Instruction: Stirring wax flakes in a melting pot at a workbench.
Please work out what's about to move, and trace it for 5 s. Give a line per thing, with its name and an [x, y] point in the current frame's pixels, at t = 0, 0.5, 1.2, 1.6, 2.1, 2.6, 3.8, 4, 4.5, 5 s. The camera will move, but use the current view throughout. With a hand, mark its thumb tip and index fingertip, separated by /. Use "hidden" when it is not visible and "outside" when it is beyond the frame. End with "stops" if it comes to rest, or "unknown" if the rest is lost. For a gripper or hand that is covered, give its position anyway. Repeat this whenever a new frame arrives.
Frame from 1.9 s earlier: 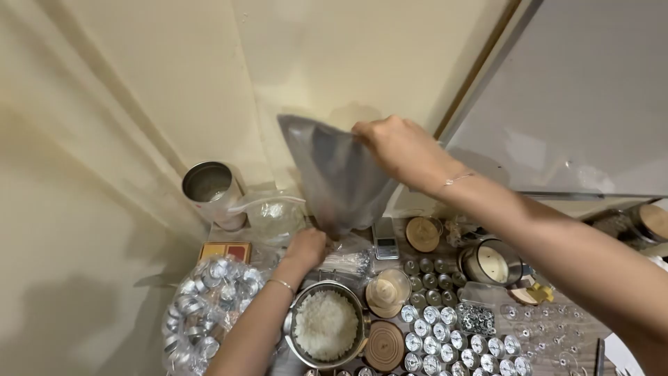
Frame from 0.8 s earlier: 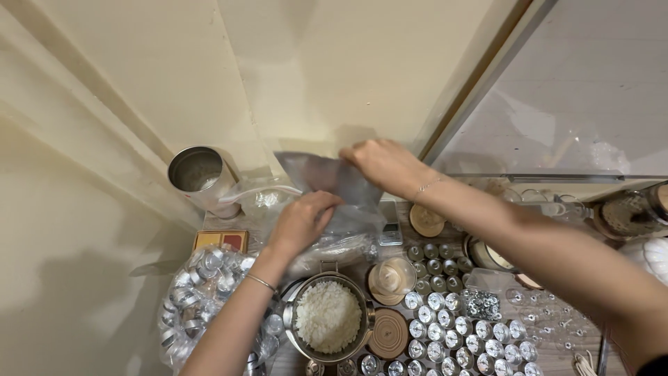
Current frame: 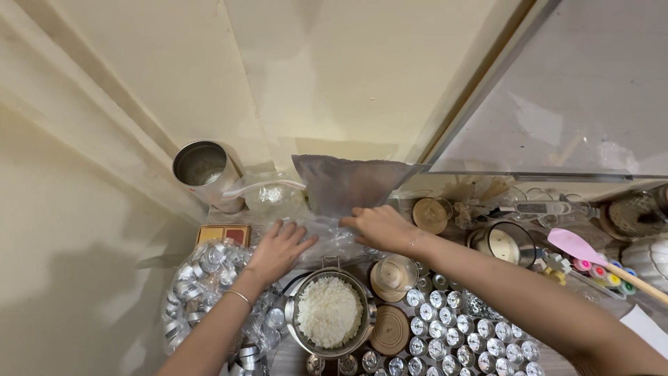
pink spatula with wooden handle: [605, 264] [605, 264] [605, 264] [524, 254] [531, 283] [603, 348] outside outside outside [442, 370]
aluminium tealight cup: hidden hidden hidden outside outside outside [391, 341] [405, 349] [411, 343] [402, 338]
left hand: [297, 258]/[314, 235] [296, 249]/[320, 240] [241, 267]/[244, 248] [265, 319]/[263, 299] [268, 364]/[268, 339] [252, 337]/[236, 320] [377, 329]/[377, 326] [390, 338]/[387, 334] [402, 344]/[392, 326] outside/[313, 370]
right hand: [359, 244]/[344, 222] [367, 254]/[349, 252] [394, 269]/[388, 260] [531, 265]/[538, 253] [550, 298]/[551, 292] outside outside outside outside [472, 363]/[464, 329]

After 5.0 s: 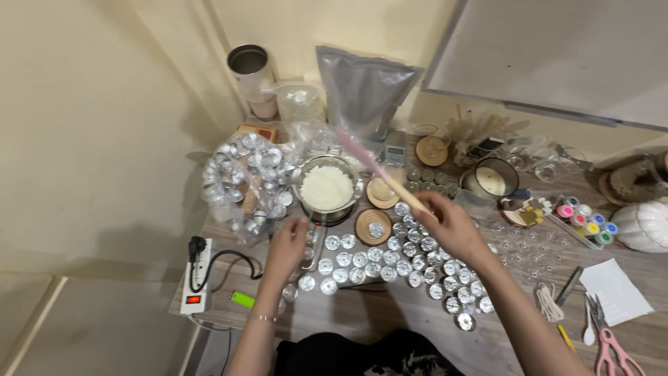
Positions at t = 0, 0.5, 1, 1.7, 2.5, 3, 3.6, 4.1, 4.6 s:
pink spatula with wooden handle: [385, 176] [385, 154] [385, 163] [357, 174] [348, 156] [345, 155] [345, 159] [347, 153] [344, 153]
left hand: [303, 220]/[301, 222] [303, 219]/[320, 234] [304, 209]/[316, 227] stops
right hand: [417, 218]/[419, 203] [391, 165]/[389, 156] [399, 156]/[388, 159] [358, 175]/[357, 175] [347, 155]/[349, 155] [342, 163]/[345, 165] [346, 163]/[347, 165] [348, 157]/[349, 160] [346, 158]/[348, 159]

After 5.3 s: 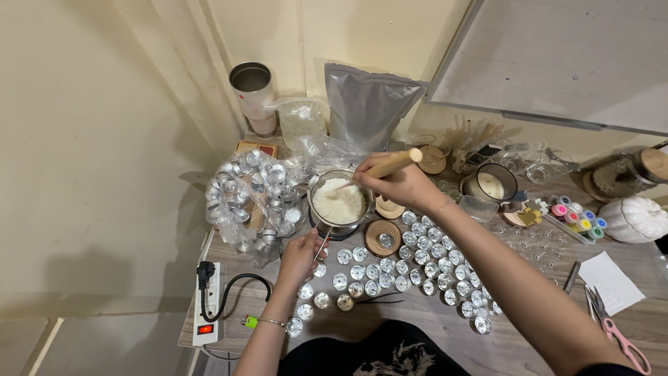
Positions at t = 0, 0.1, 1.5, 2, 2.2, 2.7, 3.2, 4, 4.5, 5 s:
pink spatula with wooden handle: [367, 174] [366, 173] [366, 165] [370, 186] [367, 178] [372, 172] [362, 181] [371, 185] [370, 177] [373, 189]
right hand: [357, 182]/[357, 184] [358, 177]/[357, 178] [359, 163]/[360, 170] [360, 187]/[360, 187] [357, 179]/[358, 180] [365, 169]/[364, 172] [352, 182]/[353, 182] [359, 187]/[361, 188] [361, 176]/[362, 178] [367, 190]/[364, 190]

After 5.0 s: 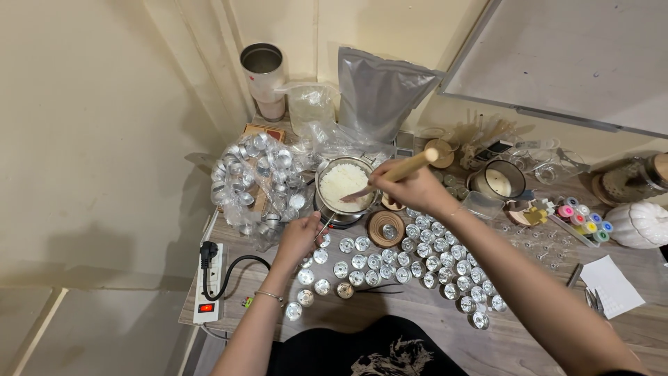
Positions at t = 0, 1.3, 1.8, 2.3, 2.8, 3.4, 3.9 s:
pink spatula with wooden handle: [382, 180] [353, 152] [354, 148] [366, 156] [365, 164] [365, 166] [358, 161]
right hand: [375, 180]/[372, 180] [347, 136]/[353, 129] [348, 144]/[348, 138] [364, 162]/[359, 155] [362, 165]/[363, 151] [357, 169]/[358, 153] [341, 163]/[358, 158]

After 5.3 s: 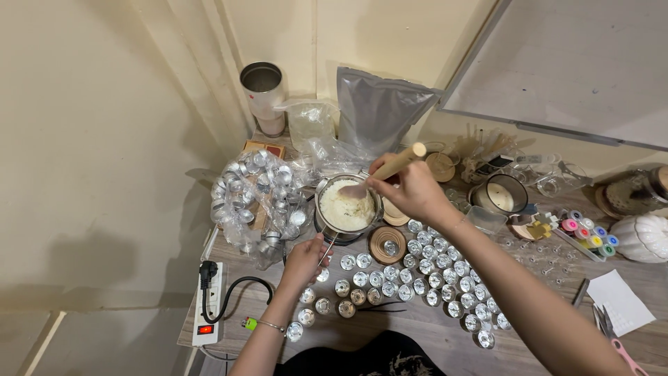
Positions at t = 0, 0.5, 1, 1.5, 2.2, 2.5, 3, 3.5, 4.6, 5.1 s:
pink spatula with wooden handle: [376, 175] [374, 189] [374, 192] [379, 190] [382, 183] [383, 188] [378, 183] [382, 189] [384, 193] [380, 184]
right hand: [369, 185]/[372, 177] [371, 193]/[373, 192] [369, 195]/[371, 192] [374, 193]/[373, 193] [375, 183]/[371, 187] [376, 188]/[370, 193] [369, 184]/[364, 190] [375, 186]/[369, 195] [375, 192]/[374, 203] [374, 181]/[369, 189]

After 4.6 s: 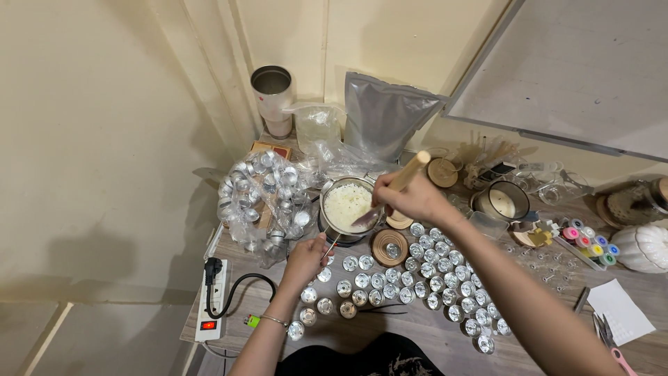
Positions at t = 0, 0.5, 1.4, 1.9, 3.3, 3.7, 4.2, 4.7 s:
right hand: [379, 193]/[378, 203] [378, 182]/[373, 190] [379, 186]/[373, 194] [382, 191]/[377, 201] [374, 197]/[371, 206] [372, 193]/[369, 202] [380, 200]/[377, 209] [375, 184]/[370, 194]

